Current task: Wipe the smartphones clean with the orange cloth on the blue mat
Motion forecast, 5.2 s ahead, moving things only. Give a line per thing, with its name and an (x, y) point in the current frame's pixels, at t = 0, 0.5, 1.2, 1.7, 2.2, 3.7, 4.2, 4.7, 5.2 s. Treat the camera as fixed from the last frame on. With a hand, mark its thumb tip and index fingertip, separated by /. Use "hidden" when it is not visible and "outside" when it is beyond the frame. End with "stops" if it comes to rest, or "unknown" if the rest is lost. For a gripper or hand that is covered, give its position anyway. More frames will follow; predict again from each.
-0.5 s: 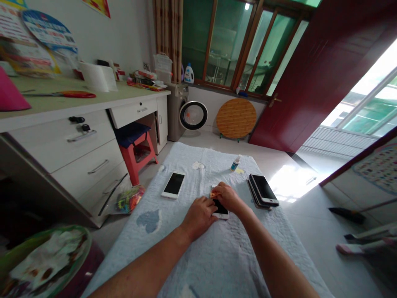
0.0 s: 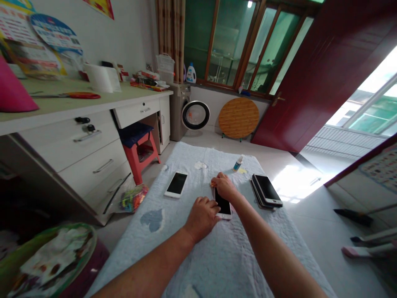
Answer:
orange cloth: (213, 185) (213, 195) hidden hidden (218, 204) (217, 218) (226, 219) (223, 218) (233, 219)
left hand: (221, 219)/(223, 211) (221, 219)/(222, 211) (223, 217)/(217, 207) (217, 214)/(214, 187) (221, 216)/(214, 186) (215, 211)/(222, 205) (216, 214)/(222, 206) stops
right hand: (216, 184)/(212, 186) (213, 195)/(212, 197) (214, 198)/(212, 201) (216, 214)/(213, 216) (222, 205)/(213, 204) (219, 219)/(216, 219) (227, 219)/(225, 220) (223, 219)/(222, 218) (235, 221)/(233, 220)

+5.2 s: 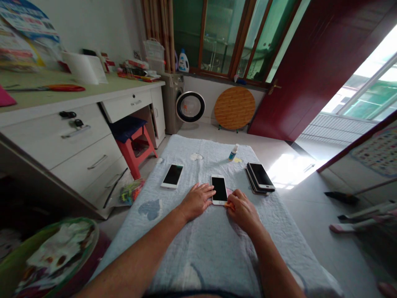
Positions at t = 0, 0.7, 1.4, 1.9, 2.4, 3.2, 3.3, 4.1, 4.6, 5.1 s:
orange cloth: (228, 204) (212, 203) (217, 202) (222, 201) (221, 180) (213, 196) (215, 201) (214, 179) (211, 174) (220, 187)
left hand: (212, 201)/(217, 193) (211, 200)/(217, 193) (215, 203)/(217, 190) (216, 203)/(216, 188) (215, 204)/(217, 193) (215, 202)/(213, 185) (216, 202)/(214, 188) (221, 204)/(218, 199) stops
right hand: (230, 206)/(228, 206) (214, 204)/(213, 202) (221, 200)/(216, 202) (225, 202)/(219, 202) (222, 181)/(219, 183) (215, 196)/(211, 197) (216, 201)/(212, 203) (217, 179)/(213, 180) (212, 173)/(210, 174) (221, 188)/(218, 188)

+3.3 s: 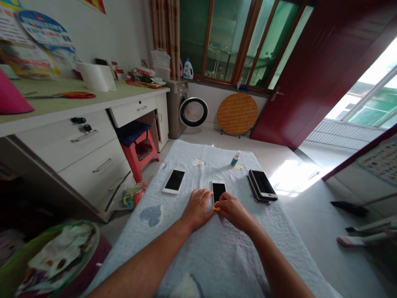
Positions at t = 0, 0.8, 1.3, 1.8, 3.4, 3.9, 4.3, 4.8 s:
orange cloth: (216, 209) (216, 186) (212, 180) (221, 195) (225, 202) (227, 202) (228, 198) (226, 198)
left hand: (217, 209)/(215, 195) (223, 212)/(219, 207) (223, 213)/(219, 207) (223, 212)/(219, 208) (219, 209)/(212, 184) (213, 204)/(210, 183) unknown
right hand: (217, 209)/(213, 210) (219, 186)/(215, 187) (213, 180)/(211, 181) (223, 195)/(219, 196) (224, 199)/(219, 194) (224, 198)/(221, 197) (225, 193)/(224, 197) (226, 196)/(224, 197)

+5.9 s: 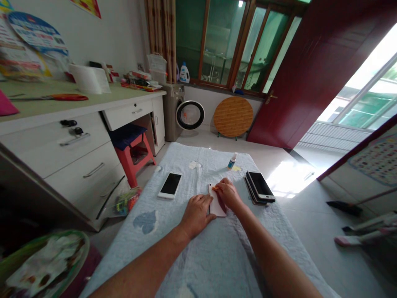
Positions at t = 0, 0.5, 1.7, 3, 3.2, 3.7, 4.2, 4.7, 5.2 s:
orange cloth: (216, 190) (220, 212) (208, 184) (219, 183) (222, 184) (226, 201) (226, 210) (223, 185) (211, 182)
right hand: (216, 188)/(215, 192) (221, 212)/(218, 214) (210, 183)/(209, 186) (220, 182)/(219, 185) (223, 184)/(223, 188) (225, 202)/(226, 208) (227, 210)/(227, 216) (224, 185)/(224, 189) (213, 182)/(212, 183)

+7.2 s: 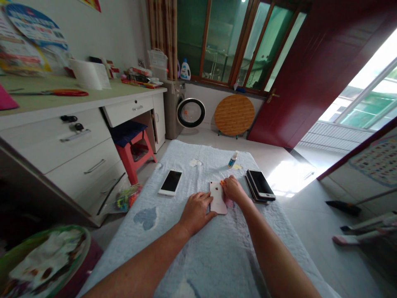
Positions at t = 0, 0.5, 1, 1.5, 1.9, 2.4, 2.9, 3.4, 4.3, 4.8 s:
orange cloth: (223, 184) (226, 210) (219, 188) (210, 188) (210, 185) (221, 183) (217, 187) (208, 182) stops
right hand: (223, 183)/(224, 187) (225, 207)/(227, 214) (220, 186)/(219, 190) (212, 189)/(210, 193) (210, 185)/(210, 189) (221, 183)/(221, 189) (217, 186)/(217, 193) (210, 184)/(207, 185) (210, 185)/(207, 186) (209, 202)/(208, 204)

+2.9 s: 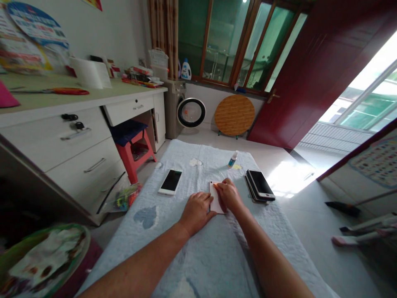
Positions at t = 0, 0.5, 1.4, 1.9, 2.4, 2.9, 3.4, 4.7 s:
orange cloth: (217, 187) (208, 182) (208, 185) (208, 183) (208, 182) (219, 180) (225, 189) (213, 181)
right hand: (217, 185)/(217, 193) (210, 183)/(207, 185) (210, 185)/(207, 186) (209, 201)/(208, 204) (210, 182)/(207, 184) (222, 180)/(218, 182) (227, 191)/(225, 193) (213, 182)/(213, 187)

